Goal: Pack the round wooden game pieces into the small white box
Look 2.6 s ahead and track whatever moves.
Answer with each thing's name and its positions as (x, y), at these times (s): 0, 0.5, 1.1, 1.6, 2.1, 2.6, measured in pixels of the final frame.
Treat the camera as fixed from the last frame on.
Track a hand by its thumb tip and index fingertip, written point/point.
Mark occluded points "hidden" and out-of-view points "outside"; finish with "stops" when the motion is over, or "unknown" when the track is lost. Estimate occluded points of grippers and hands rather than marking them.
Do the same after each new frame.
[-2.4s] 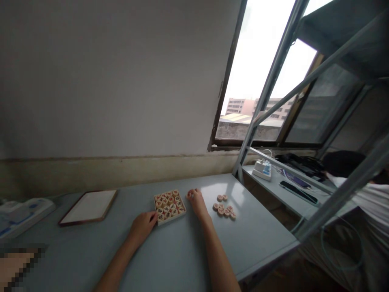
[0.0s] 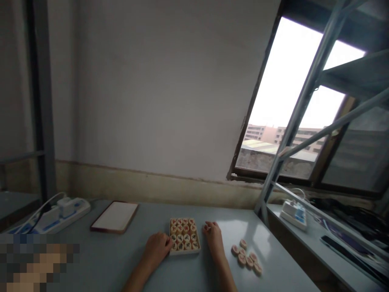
round wooden game piece: (207, 227) (208, 228) (181, 234) (179, 235) stops
right hand: (207, 228)/(203, 226) (208, 229)/(206, 225) (178, 238)/(178, 231) (177, 238)/(176, 230) stops

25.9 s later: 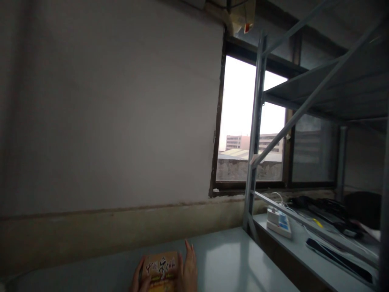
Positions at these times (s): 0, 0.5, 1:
printed box lid with white inside: (161, 274) (162, 286) outside
right hand: (181, 254)/(184, 243) (172, 275)/(172, 256) (169, 285)/(167, 259)

